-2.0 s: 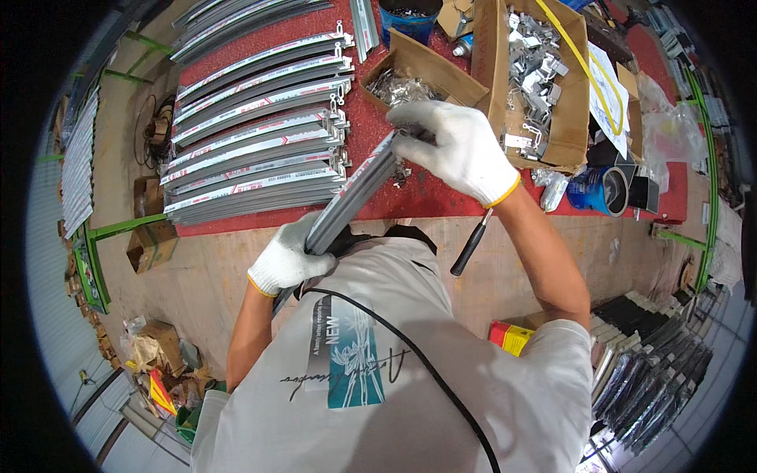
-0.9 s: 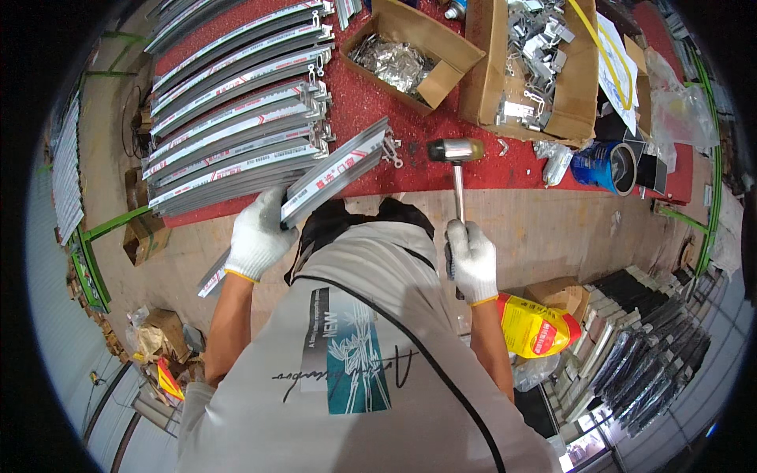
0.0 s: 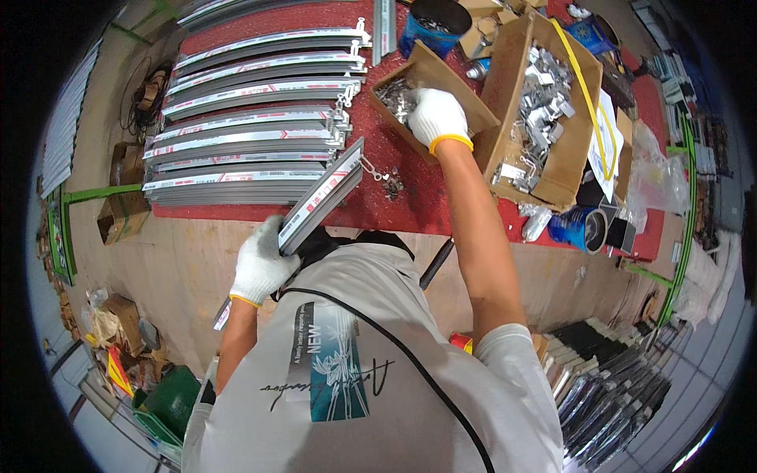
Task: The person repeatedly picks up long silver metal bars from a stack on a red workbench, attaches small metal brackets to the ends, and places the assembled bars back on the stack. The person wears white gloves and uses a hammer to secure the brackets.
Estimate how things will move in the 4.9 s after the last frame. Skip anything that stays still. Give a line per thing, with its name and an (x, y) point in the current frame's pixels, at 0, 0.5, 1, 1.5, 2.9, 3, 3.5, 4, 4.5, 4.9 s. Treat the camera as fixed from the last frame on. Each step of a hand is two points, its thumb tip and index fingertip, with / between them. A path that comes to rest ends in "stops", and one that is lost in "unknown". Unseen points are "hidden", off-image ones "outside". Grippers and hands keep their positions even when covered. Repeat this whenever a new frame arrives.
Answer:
left hand: (292, 253)/(282, 222) (287, 250)/(278, 223) (287, 245)/(279, 215) (290, 251)/(280, 221) (292, 242)/(283, 211) (292, 242)/(283, 211) (291, 241)/(281, 210) (286, 244)/(274, 206) stops
right hand: (411, 110)/(414, 104) (415, 95)/(424, 97) (438, 103)/(436, 101) (418, 119)/(413, 107) (393, 122)/(383, 126) (393, 122)/(383, 127) (389, 124)/(381, 133) (380, 130)/(374, 137) (386, 142)/(383, 136) (414, 167)/(409, 159)

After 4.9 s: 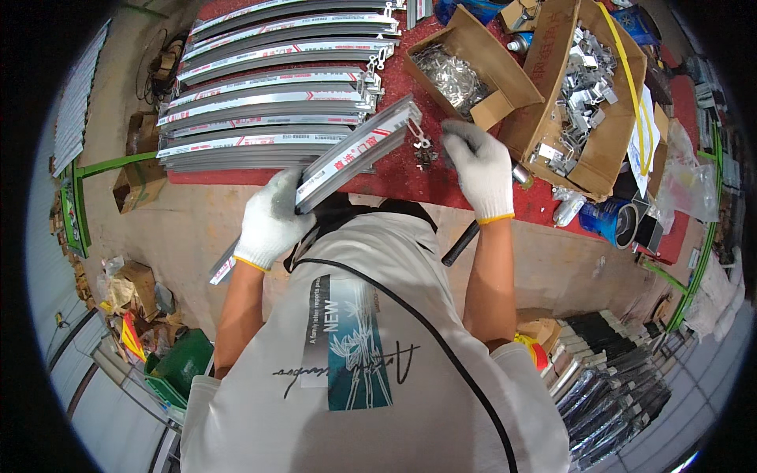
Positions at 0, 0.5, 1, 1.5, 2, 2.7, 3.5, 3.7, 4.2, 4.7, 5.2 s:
long silver metal bar with printed film: (334, 170) (329, 185) (333, 191) (337, 192) (343, 194) (338, 187) (247, 86) (251, 90) (311, 184) (321, 185) (320, 176)
left hand: (305, 207)/(298, 168) (308, 223)/(300, 189) (313, 226)/(308, 193) (312, 228)/(308, 189) (314, 228)/(311, 191) (308, 221)/(304, 180) (233, 3)/(236, 20) (222, 39)/(233, 58) (305, 198)/(299, 162) (300, 206)/(294, 196) (300, 204)/(298, 197)
right hand: (450, 137)/(444, 129) (434, 155)/(439, 151) (444, 161)/(443, 159) (443, 131)/(438, 123) (437, 128)/(434, 119) (466, 109)/(433, 107) (296, 179)/(312, 125) (320, 175)/(327, 134) (378, 206)/(354, 176) (451, 70)/(454, 65) (461, 64)/(467, 62)

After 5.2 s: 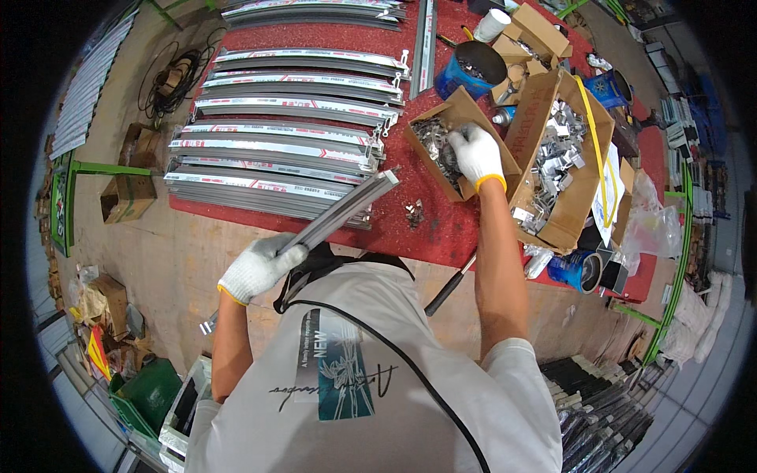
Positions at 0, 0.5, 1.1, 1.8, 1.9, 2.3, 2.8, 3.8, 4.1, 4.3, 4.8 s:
long silver metal bar with printed film: (322, 227) (330, 228) (334, 231) (329, 232) (336, 231) (339, 228) (344, 233) (336, 242) (332, 257) (315, 260) (324, 243)
small flat metal corner plate: hidden (458, 160) (419, 180) (413, 176) (412, 174) hidden hidden hidden hidden hidden hidden
left hand: (304, 251)/(298, 244) (310, 252)/(305, 250) (310, 260)/(305, 268) (311, 256)/(302, 258) (313, 253)/(303, 252) (318, 252)/(310, 240) (328, 251)/(318, 240) (305, 269)/(296, 268) (299, 281)/(288, 278) (293, 279)/(276, 282) (297, 268)/(284, 278)
right hand: (452, 135)/(456, 133) (461, 164)/(462, 152) (437, 174)/(433, 164) (425, 173)/(419, 163) (421, 176)/(418, 166) (422, 165)/(428, 166) (425, 173)/(428, 176) (415, 199)/(408, 190) (415, 221)/(411, 213) (438, 217)/(436, 214) (511, 221)/(514, 206)

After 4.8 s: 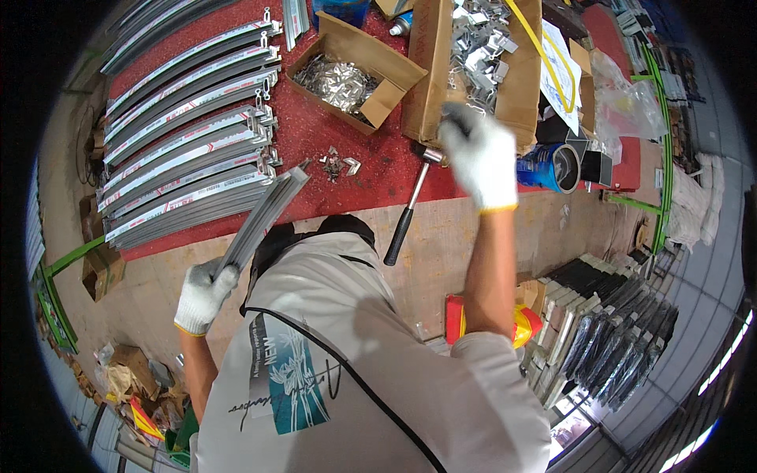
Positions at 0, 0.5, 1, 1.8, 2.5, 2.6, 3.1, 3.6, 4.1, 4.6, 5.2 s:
long silver metal bar with printed film: (253, 232) (259, 228) (265, 216) (264, 221) (263, 232) (264, 230) (263, 233) (254, 235) (260, 240) stops
chunky aluminium corner bracket: hidden hidden (386, 108) (338, 119) (350, 169) (351, 169) (340, 174) (298, 159) (298, 169) stops
left hand: (234, 269)/(231, 282) (245, 262)/(242, 260) (251, 251)/(248, 246) (257, 252)/(250, 242) (262, 260)/(237, 236) (261, 260)/(235, 233) (260, 257)/(238, 239) (245, 265)/(239, 277) (244, 275)/(241, 291) (247, 278)/(243, 295) (250, 277)/(247, 293)
right hand: (444, 133)/(443, 115) (469, 91)/(473, 85) (368, 118)/(366, 113) (333, 126)/(344, 107) (347, 179)/(364, 181) (349, 183)/(366, 185) (350, 190)/(354, 187) (358, 165)/(359, 158) (332, 152)/(327, 143) (326, 157)/(322, 149) (326, 161)/(322, 152)

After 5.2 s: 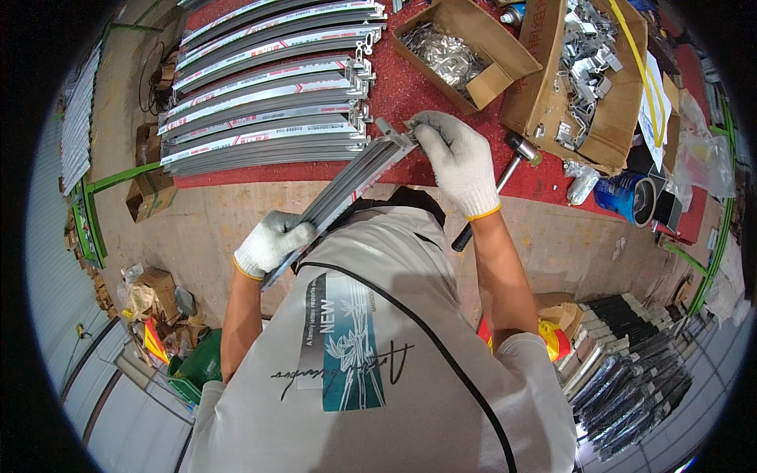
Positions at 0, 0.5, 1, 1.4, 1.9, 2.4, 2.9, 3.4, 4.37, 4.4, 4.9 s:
long silver metal bar with printed film: (336, 197) (335, 198) (318, 185) (326, 185) (327, 186) (332, 185) (333, 186) (336, 186) stops
chunky aluminium corner bracket: (389, 130) (390, 131) (367, 111) (371, 115) (377, 117) (384, 119) (385, 119) (387, 119) (391, 130) stops
left hand: (314, 228)/(304, 243) (312, 226)/(302, 243) (302, 214)/(299, 232) (308, 214)/(302, 234) (311, 211)/(301, 231) (314, 212)/(301, 230) (314, 210)/(303, 233) (316, 213)/(307, 230) (316, 222)/(304, 236) stops
right hand: (424, 130)/(419, 119) (434, 148)/(419, 123) (432, 152)/(435, 142) (441, 144)/(445, 145) (455, 153)/(456, 146) (461, 163)/(464, 158) (444, 160)/(456, 165) (441, 158)/(447, 156) (428, 124)/(418, 121) (428, 125)/(418, 121) (439, 123)/(416, 122)

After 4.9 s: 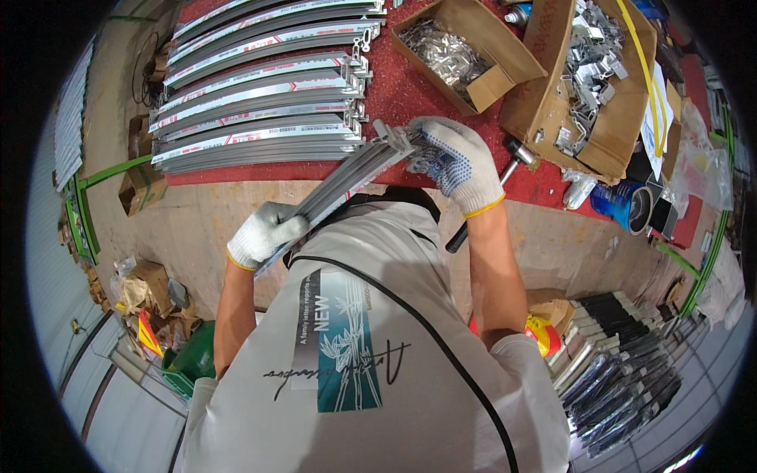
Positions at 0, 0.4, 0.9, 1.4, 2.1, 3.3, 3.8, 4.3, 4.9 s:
long silver metal bar with printed film: (334, 192) (328, 186) (305, 157) (252, 63) (258, 55) (260, 68) stops
long silver metal bar with printed film: hidden hidden hidden hidden hidden outside outside (209, 122) (282, 149)
left hand: (306, 222)/(295, 238) (301, 217)/(295, 228) (291, 191)/(295, 151) (243, 81)/(250, 58) (244, 64)/(253, 48) outside (193, 0)/outside (208, 173)/(207, 143) (287, 196)/(278, 177)
right hand: (437, 125)/(413, 123) (441, 119)/(405, 115) (420, 102)/(406, 109) (396, 76)/(376, 76) (428, 135)/(422, 127) (419, 223)/(419, 217) (444, 175)/(445, 168) (432, 52)/(437, 49) (463, 46)/(460, 36)

